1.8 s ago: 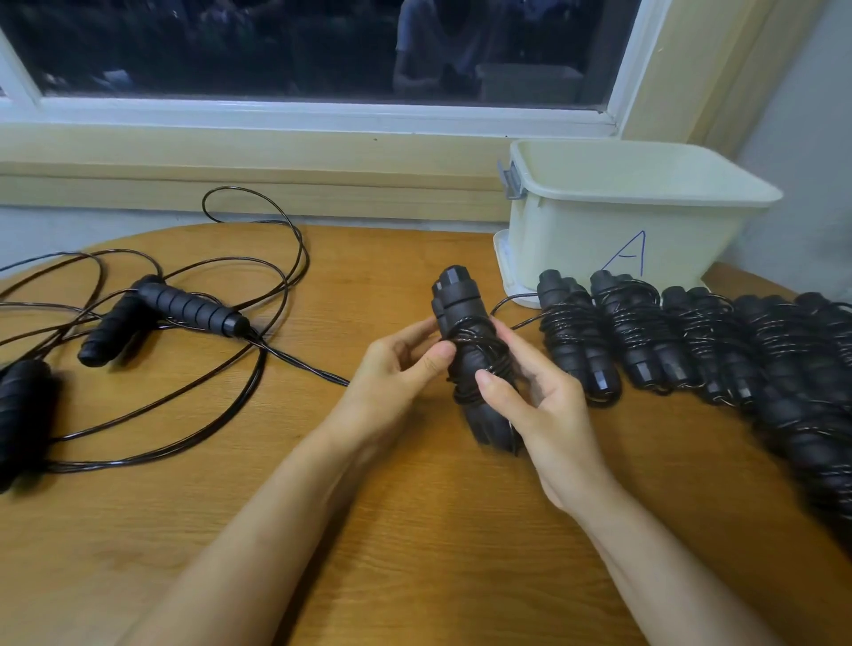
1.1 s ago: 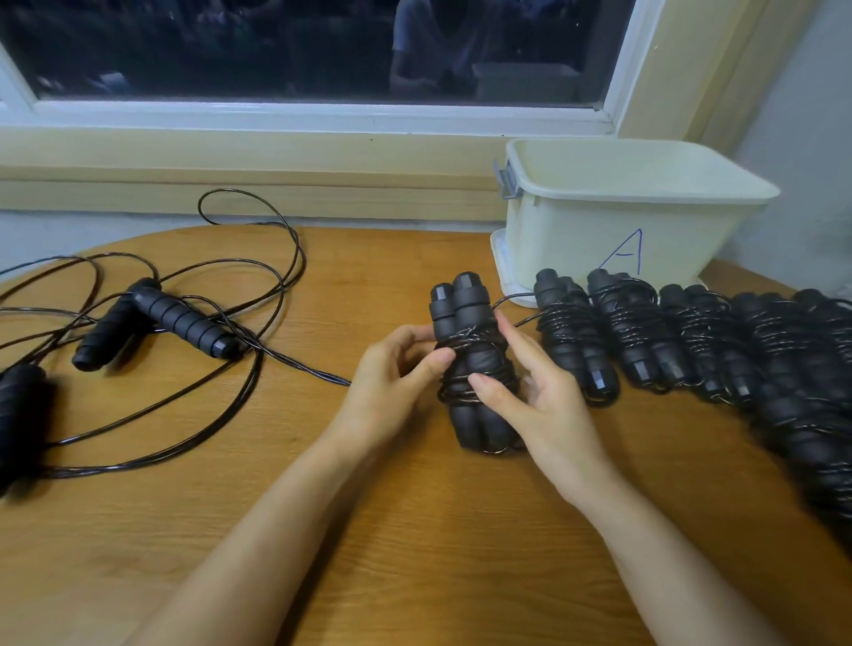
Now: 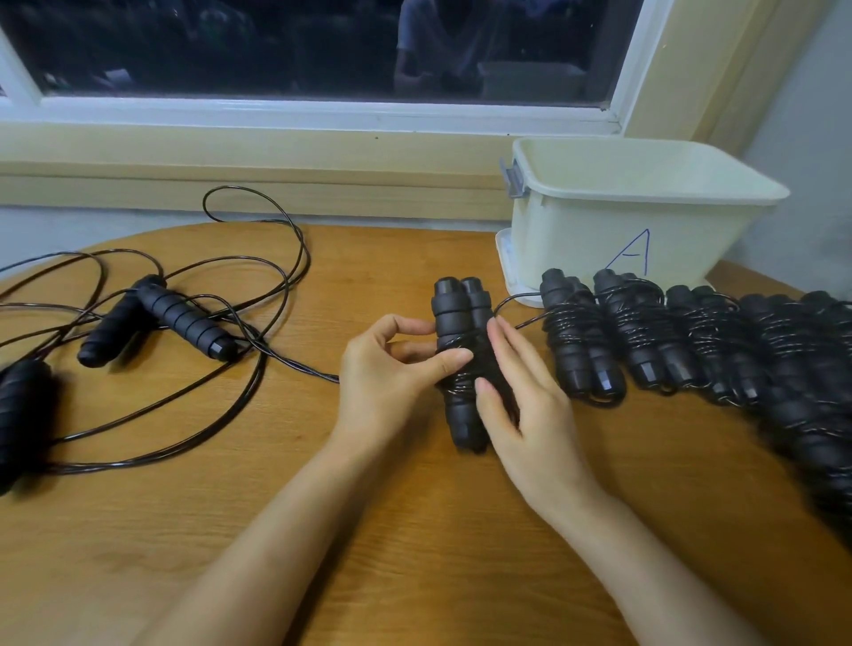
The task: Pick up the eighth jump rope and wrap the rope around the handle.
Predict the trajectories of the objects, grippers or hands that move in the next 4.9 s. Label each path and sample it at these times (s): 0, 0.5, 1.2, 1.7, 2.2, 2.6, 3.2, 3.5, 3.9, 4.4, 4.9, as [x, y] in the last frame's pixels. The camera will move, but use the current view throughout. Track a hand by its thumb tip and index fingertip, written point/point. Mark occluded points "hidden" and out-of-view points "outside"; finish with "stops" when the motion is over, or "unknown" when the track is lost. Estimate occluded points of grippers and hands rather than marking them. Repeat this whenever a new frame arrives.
black jump rope with foam handles: [466, 360] [494, 349] [485, 339] [484, 341] [484, 345] [487, 351] [500, 344] [503, 341] [490, 345] [483, 347] [478, 355]
left hand: [471, 354]/[437, 328] [479, 371]/[473, 317] [450, 354]/[442, 307] [454, 348]/[460, 346] [459, 352]/[453, 341] [483, 351]/[455, 356] [491, 374]/[480, 350] [477, 354]/[471, 344] [483, 351]/[475, 326] [457, 354]/[457, 337] [465, 354]/[461, 349]
right hand: [479, 376]/[487, 315] [448, 399]/[518, 308] [472, 376]/[499, 306] [491, 360]/[504, 302] [515, 351]/[520, 297] [440, 409]/[518, 306] [473, 390]/[525, 306] [477, 377]/[513, 309] [478, 381]/[498, 307] [492, 365]/[497, 304] [500, 357]/[499, 300]

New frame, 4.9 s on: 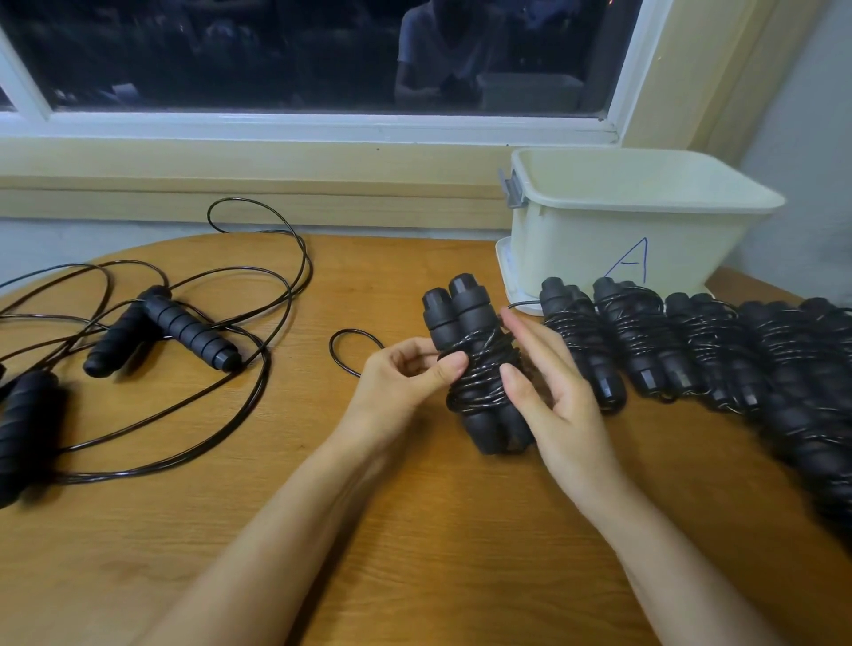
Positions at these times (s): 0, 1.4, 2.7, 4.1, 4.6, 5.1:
left hand: [465, 363]/[462, 358] [465, 366]/[459, 351] [452, 356]/[446, 351] [476, 377]/[471, 353] [465, 371]/[454, 327] [477, 376]/[454, 343]
right hand: [500, 365]/[499, 309] [458, 401]/[495, 318] [493, 377]/[504, 306] [475, 405]/[512, 326] [470, 399]/[494, 322] [467, 396]/[474, 325]

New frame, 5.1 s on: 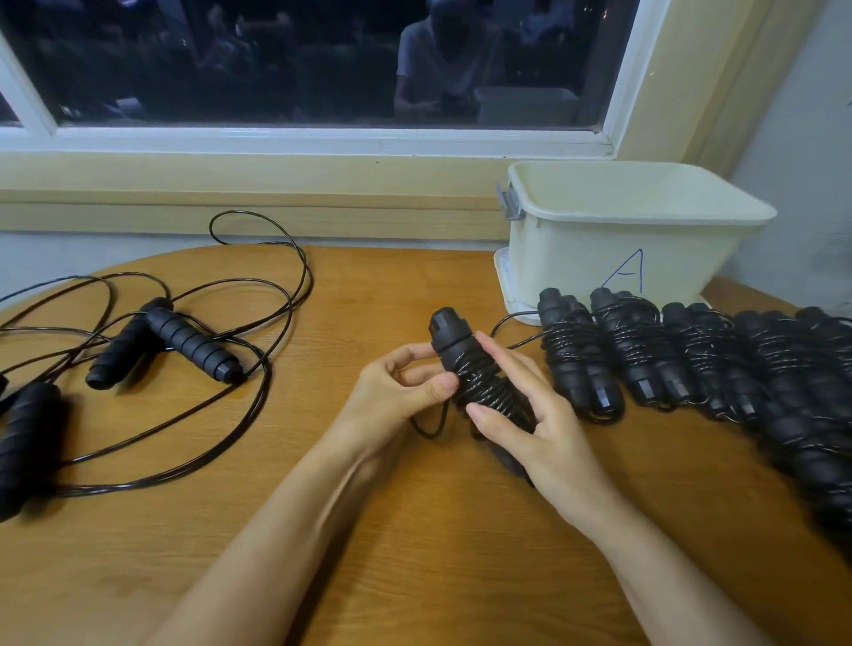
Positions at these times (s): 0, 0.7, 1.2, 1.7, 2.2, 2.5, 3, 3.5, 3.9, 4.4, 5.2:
black jump rope with foam handles: [479, 381] [509, 379] [487, 381] [471, 385] [469, 382] [475, 380] [481, 376] [448, 393] [452, 381] [459, 392] [577, 395]
left hand: [475, 387]/[453, 353] [470, 375]/[462, 315] [432, 359]/[427, 327] [439, 358]/[444, 349] [457, 362]/[454, 363] [473, 377]/[470, 359] [451, 352]/[441, 381] [412, 327]/[418, 358] [422, 346]/[425, 349] [418, 319]/[432, 321] [464, 383]/[463, 354]
right hand: [466, 407]/[472, 336] [498, 384]/[505, 322] [486, 393]/[487, 329] [486, 387]/[484, 326] [465, 415]/[476, 331] [460, 448]/[490, 339] [469, 425]/[487, 340] [450, 434]/[446, 354] [452, 413]/[464, 332] [448, 436]/[465, 339] [542, 429]/[580, 323]

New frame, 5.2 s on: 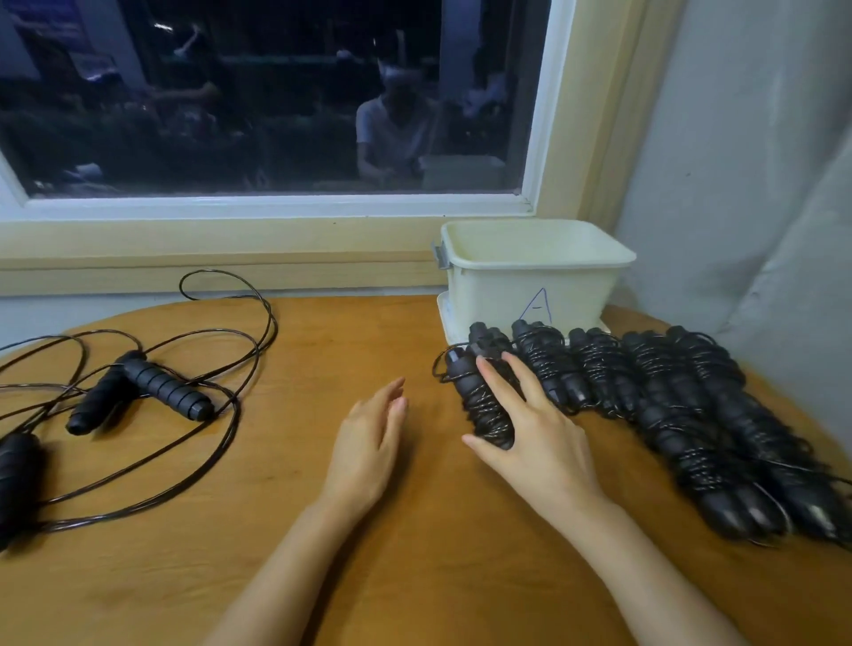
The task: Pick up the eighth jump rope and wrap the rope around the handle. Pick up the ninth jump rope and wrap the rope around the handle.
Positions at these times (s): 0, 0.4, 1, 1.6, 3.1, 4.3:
black jump rope with foam handles: [482, 397] [610, 450] hidden hidden [638, 483] [638, 483]
black jump rope with foam handles: [138, 384] [138, 384] [138, 384] [138, 384] [399, 423] [376, 467]
left hand: [405, 400]/[406, 379] [479, 451]/[473, 430] [418, 457]/[414, 427] [141, 417]/[137, 389] [380, 457]/[361, 419] [349, 502]/[369, 427]
right hand: [464, 429]/[484, 345] [590, 496]/[611, 414] [537, 450]/[540, 372] [191, 398]/[200, 355] [410, 442]/[426, 429] [439, 429]/[453, 437]

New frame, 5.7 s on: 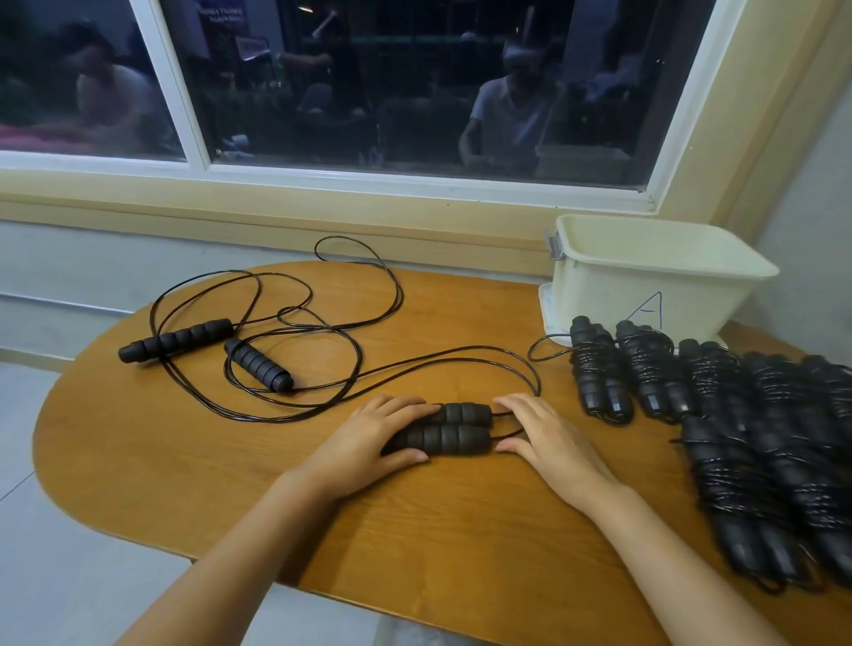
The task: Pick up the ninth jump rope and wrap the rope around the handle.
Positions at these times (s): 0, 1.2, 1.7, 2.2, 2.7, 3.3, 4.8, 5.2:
black jump rope with foam handles: [445, 429] [444, 427] [445, 426] [445, 426] [448, 412] [455, 407] stops
left hand: [427, 453]/[440, 401] [408, 446]/[425, 403] [413, 444]/[420, 421] [415, 440]/[420, 416] [424, 431]/[424, 407] [430, 424]/[435, 400] [434, 432]/[434, 377] [437, 433]/[437, 384]
right hand: [494, 439]/[491, 398] [551, 453]/[547, 446] [515, 497]/[523, 483] [435, 487]/[457, 500] [549, 473]/[548, 483] [513, 490]/[520, 502] [508, 462]/[505, 457] [510, 461]/[505, 455]

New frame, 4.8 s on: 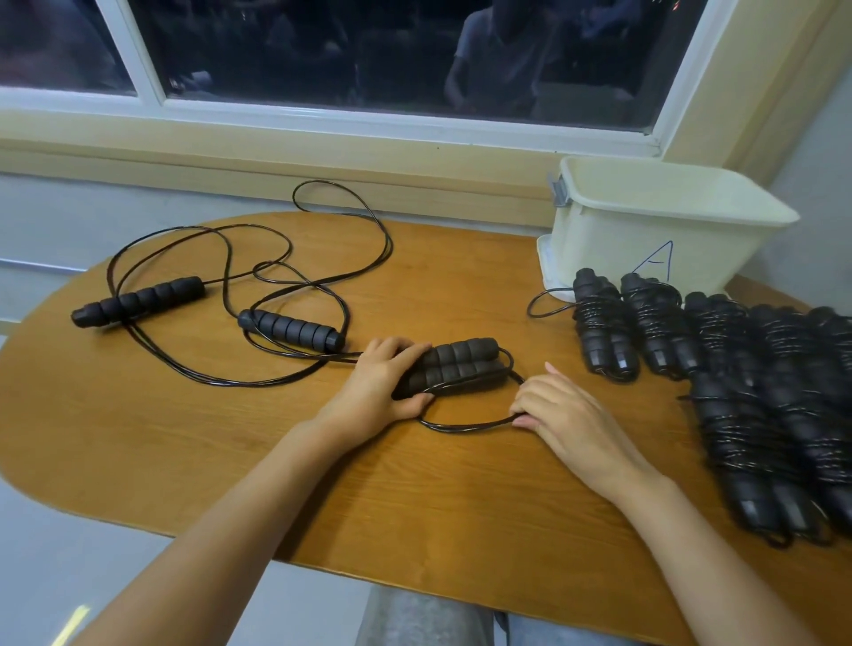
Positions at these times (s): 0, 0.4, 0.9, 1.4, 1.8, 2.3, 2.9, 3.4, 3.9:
black jump rope with foam handles: [450, 369] [453, 369] [443, 339] [491, 419] [450, 369] [436, 356] [449, 333] [454, 347] [438, 320]
left hand: [431, 393]/[430, 335] [435, 394]/[434, 343] [416, 369]/[421, 312] [450, 442]/[467, 367] [423, 402]/[413, 355] [396, 405]/[386, 357] [438, 378]/[435, 306] [452, 371]/[435, 328] [429, 349]/[418, 295]
right hand: [510, 423]/[506, 418] [513, 422]/[507, 416] [516, 410]/[517, 416] [489, 320]/[500, 340] [460, 326]/[467, 351] [486, 354]/[505, 388] [446, 374]/[435, 398] [441, 400]/[443, 420] [523, 379]/[543, 408]

